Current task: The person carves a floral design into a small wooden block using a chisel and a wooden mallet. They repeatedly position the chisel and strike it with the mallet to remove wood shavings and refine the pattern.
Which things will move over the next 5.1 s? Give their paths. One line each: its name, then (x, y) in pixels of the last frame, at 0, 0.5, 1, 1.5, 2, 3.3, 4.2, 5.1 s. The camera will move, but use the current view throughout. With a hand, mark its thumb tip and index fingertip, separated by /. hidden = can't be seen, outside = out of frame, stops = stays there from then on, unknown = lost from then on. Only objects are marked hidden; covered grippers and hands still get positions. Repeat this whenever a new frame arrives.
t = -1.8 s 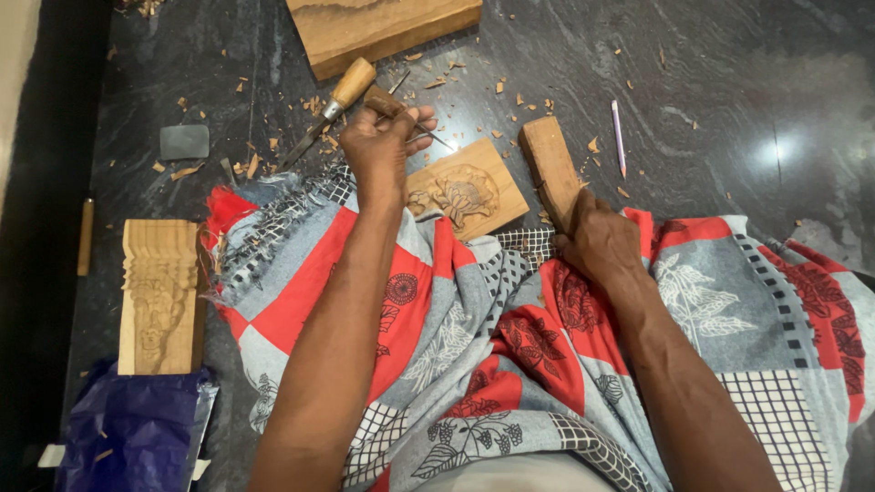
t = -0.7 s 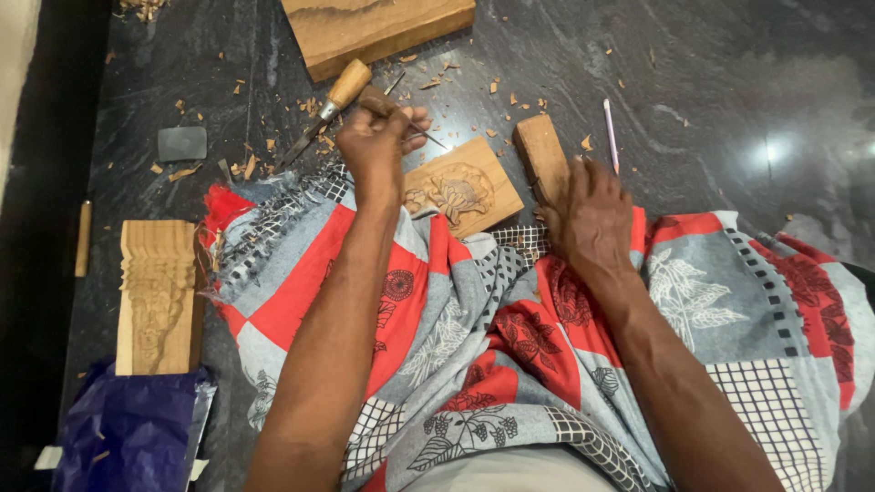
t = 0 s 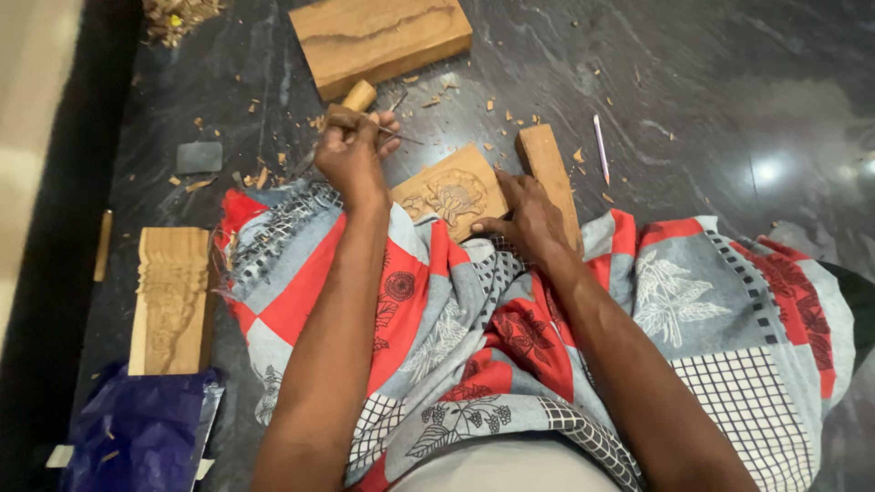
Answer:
small chisel with dark wooden handle: (372, 127) (401, 89) (434, 124) (432, 131) (440, 133) (439, 102) (402, 112) (398, 116)
rectangular wooden mallet: (550, 183) (550, 183) (539, 159) (538, 160) (544, 167) (544, 168) (543, 164) (540, 161)
small wooden block with floral carving: (451, 195) (436, 174) (440, 165) stops
left hand: (373, 116)/(368, 115) (404, 75)/(399, 74) (443, 125)/(436, 120) (440, 136)/(438, 127) (417, 144)/(420, 140) (447, 115)/(446, 105) (405, 100)/(399, 99) (399, 100)/(392, 91)
right hand: (477, 229)/(497, 172) (474, 193)/(492, 158) (524, 225)/(549, 176) (526, 214)/(557, 169) (530, 220)/(568, 184) stops

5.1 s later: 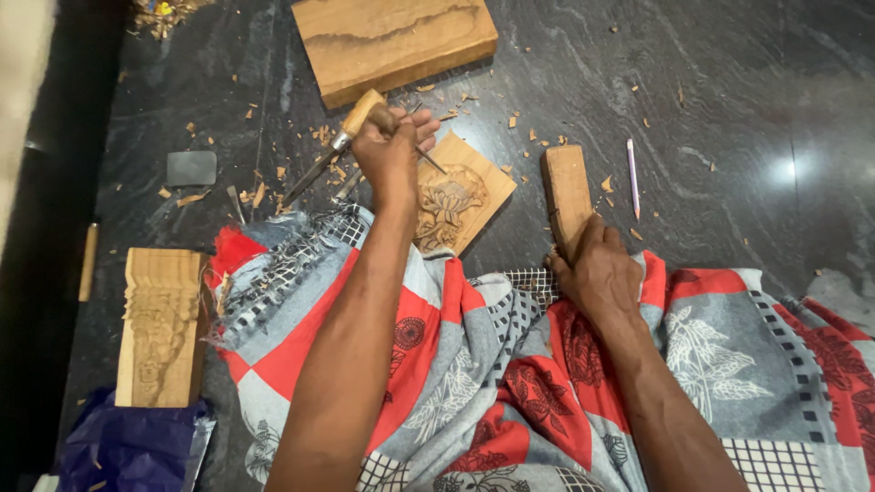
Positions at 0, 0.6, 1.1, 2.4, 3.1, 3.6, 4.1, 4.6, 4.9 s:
small chisel with dark wooden handle: (407, 141) (390, 130) (427, 149) (421, 157) (409, 127) (418, 140) (407, 145) stops
left hand: (409, 123)/(402, 113) (394, 105)/(395, 115) (434, 133)/(435, 117) (438, 167)/(430, 165) (428, 137)/(420, 117) (421, 132)/(412, 121) (418, 134)/(404, 125) (413, 136)/(400, 125) (412, 138)/(396, 124)

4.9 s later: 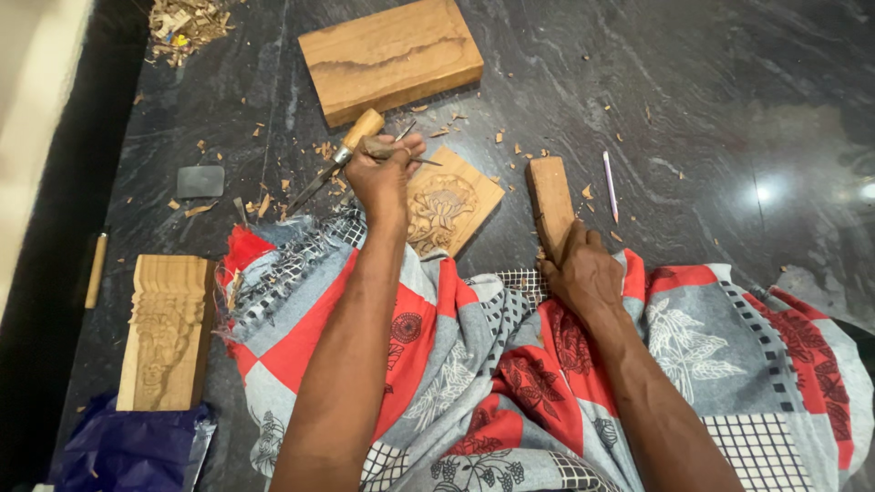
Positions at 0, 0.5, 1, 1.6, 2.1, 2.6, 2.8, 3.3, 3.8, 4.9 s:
small chisel with dark wooden handle: (398, 154) (345, 108) (335, 94) (352, 91) (351, 92) (349, 105) (355, 109) (358, 116) (360, 118) (368, 122)
left hand: (406, 149)/(392, 137) (360, 95)/(347, 97) (337, 86)/(324, 78) (352, 83)/(342, 71) (352, 84)/(344, 78) (348, 92)/(338, 86) (353, 100)/(347, 97) (354, 98)/(353, 99) (355, 104)/(354, 103) (368, 111)/(364, 107)

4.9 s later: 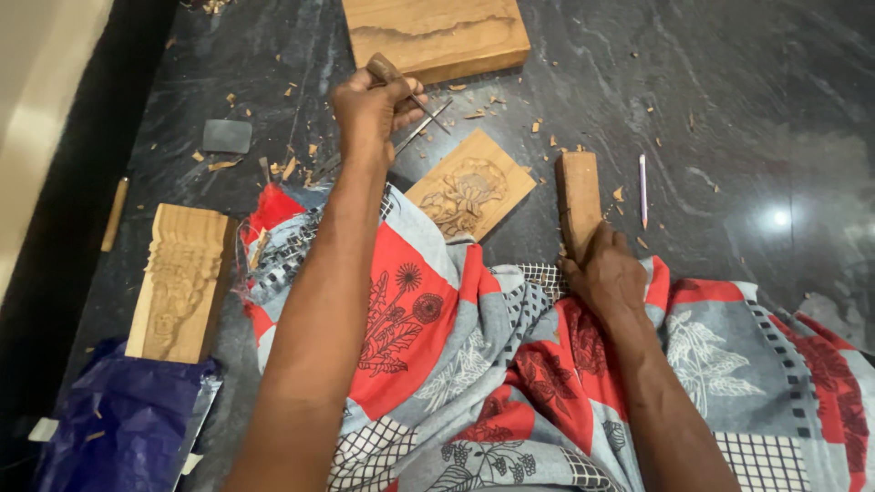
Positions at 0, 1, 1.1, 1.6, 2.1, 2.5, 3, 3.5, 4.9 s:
small chisel with dark wooden handle: (407, 93) (427, 113) (427, 113) (430, 115) (431, 114) (432, 114) (435, 117) (466, 148) (448, 128)
left hand: (409, 82)/(405, 77) (427, 96)/(429, 97) (428, 97)/(428, 97) (431, 98)/(432, 97) (433, 94)/(435, 94) (436, 99)/(432, 100) (437, 102)/(437, 99) (477, 138)/(472, 126) (454, 111)/(456, 110)

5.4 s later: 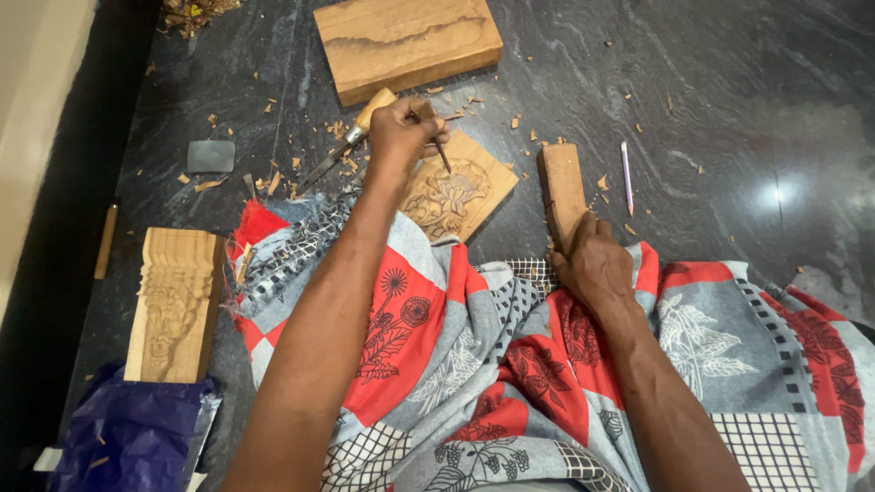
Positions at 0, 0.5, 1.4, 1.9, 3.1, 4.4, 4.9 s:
small chisel with dark wooden handle: (435, 137) (439, 141) (441, 137) (449, 141) (464, 159) (433, 150) (444, 154)
rectangular wooden mallet: (563, 198) (565, 199) (565, 200) (565, 199) (568, 203) (571, 157) (566, 153)
left hand: (440, 121)/(437, 116) (445, 129)/(441, 124) (451, 153)/(451, 152) (457, 159)/(459, 156) (463, 169)/(468, 164) (451, 162)/(452, 159) (454, 166)/(456, 162)
right hand: (551, 256)/(585, 226) (551, 257)/(585, 229) (553, 256)/(588, 226) (553, 257)/(588, 224) (557, 248)/(580, 233) (564, 215)/(600, 195) (560, 210)/(600, 189)

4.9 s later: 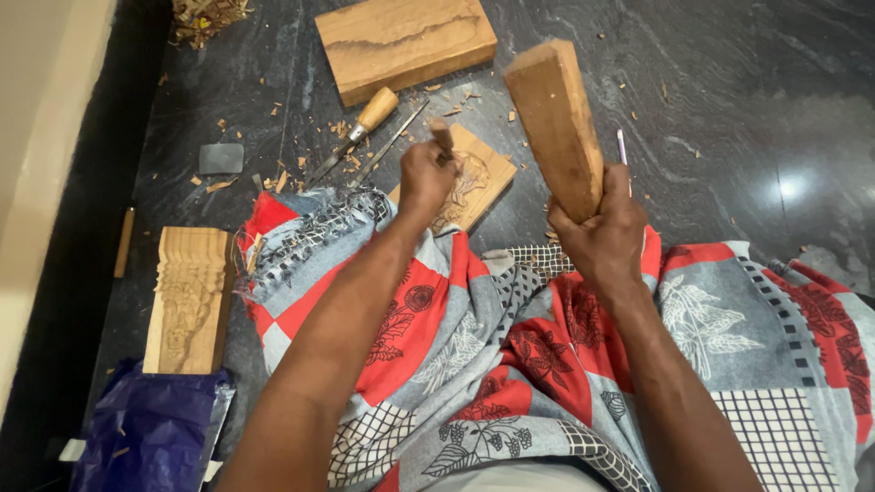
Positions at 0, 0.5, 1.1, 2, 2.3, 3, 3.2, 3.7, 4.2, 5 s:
small chisel with dark wooden handle: (446, 149) (436, 154) (444, 152) (414, 133) (423, 135) (435, 145) (435, 145) (435, 145) (441, 147) (458, 157)
rectangular wooden mallet: (558, 137) (560, 132) (552, 135) (552, 194) (548, 192) (548, 192) (548, 193) (548, 193) (547, 193) (512, 143)
left hand: (455, 161)/(457, 156) (450, 162)/(450, 164) (453, 164)/(458, 162) (432, 136)/(434, 134) (440, 142)/(443, 140) (449, 159)/(450, 155) (450, 161)/(453, 158) (450, 161)/(452, 158) (445, 160)/(454, 161) (456, 159)/(457, 165)
right hand: (555, 193)/(593, 170) (561, 199)/(601, 168) (547, 191)/(586, 165) (535, 230)/(544, 228) (531, 229)/(542, 223) (531, 230)/(539, 225) (530, 231)/(540, 226) (530, 232)/(539, 226) (530, 231)/(540, 226) (520, 200)/(554, 177)

